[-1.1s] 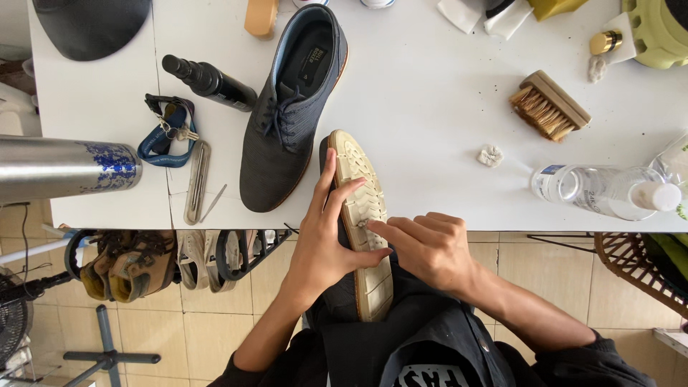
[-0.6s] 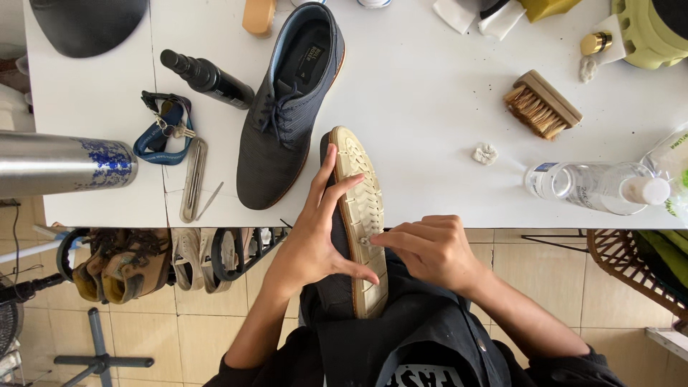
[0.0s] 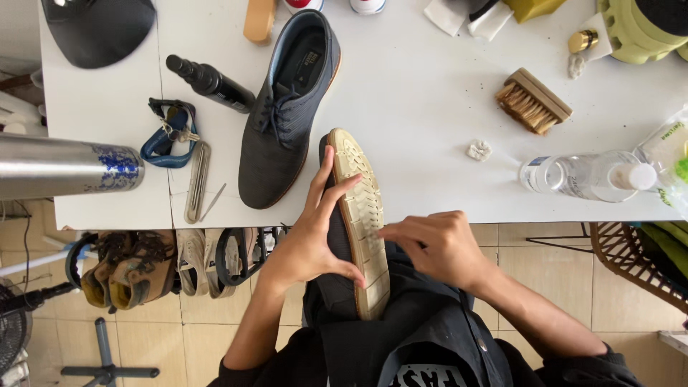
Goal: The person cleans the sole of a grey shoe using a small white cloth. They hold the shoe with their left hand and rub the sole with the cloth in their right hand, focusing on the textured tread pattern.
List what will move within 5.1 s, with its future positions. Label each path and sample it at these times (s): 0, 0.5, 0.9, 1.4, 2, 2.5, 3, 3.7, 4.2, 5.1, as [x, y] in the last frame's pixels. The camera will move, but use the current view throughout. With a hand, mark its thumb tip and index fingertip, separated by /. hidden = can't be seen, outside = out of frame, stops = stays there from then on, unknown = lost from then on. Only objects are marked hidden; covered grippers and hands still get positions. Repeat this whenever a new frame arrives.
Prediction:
grey shoe with cream sole: [354, 223] [353, 219] [355, 226] [354, 224] [359, 228] [357, 225] [354, 222] [357, 224] [356, 223] [357, 186]
small white cloth wad: [377, 232] [361, 238] [380, 236] [366, 238] [371, 242] [374, 238] [369, 238] [374, 239] [387, 236] [366, 208]
left hand: [370, 296]/[361, 177] [370, 291]/[360, 177] [373, 294]/[362, 184] [372, 295]/[361, 186] [378, 297]/[369, 188] [374, 295]/[365, 187] [372, 294]/[363, 187] [379, 297]/[368, 190] [372, 289]/[354, 275] [360, 254]/[326, 219]
right hand: [393, 227]/[377, 233] [392, 240]/[369, 241] [400, 233]/[384, 237] [398, 241]/[375, 242] [391, 239]/[378, 245] [394, 236]/[382, 241] [397, 240]/[380, 243] [401, 242]/[383, 245] [400, 239]/[392, 235] [383, 212]/[374, 209]

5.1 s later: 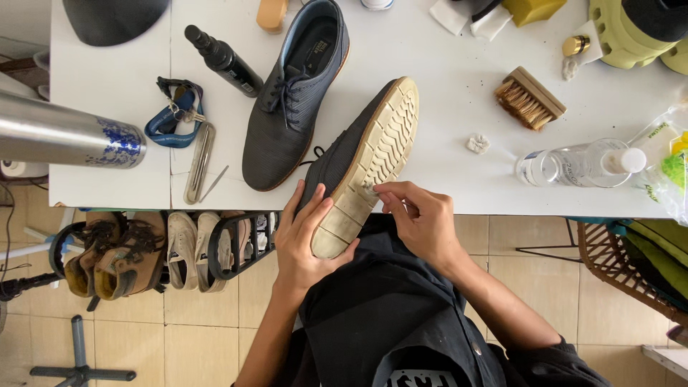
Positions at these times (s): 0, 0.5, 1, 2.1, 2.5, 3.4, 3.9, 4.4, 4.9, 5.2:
small white cloth wad: [370, 189] [357, 191] [360, 195] [356, 188] [362, 189] [377, 184] [359, 190] [363, 191] [384, 189] [364, 193]
left hand: [361, 235]/[331, 196] [359, 232]/[339, 199] [360, 232]/[340, 202] [359, 229]/[342, 201] [360, 227]/[341, 198] [360, 227]/[342, 197] [358, 227]/[343, 198] stops
right hand: [386, 193]/[377, 190] [376, 199]/[364, 198] [390, 213]/[367, 202] [378, 197]/[363, 196] [383, 198]/[370, 195] [392, 188]/[383, 185] [387, 208]/[368, 199] [380, 196]/[370, 194] [399, 194]/[392, 192] [381, 197]/[371, 193]

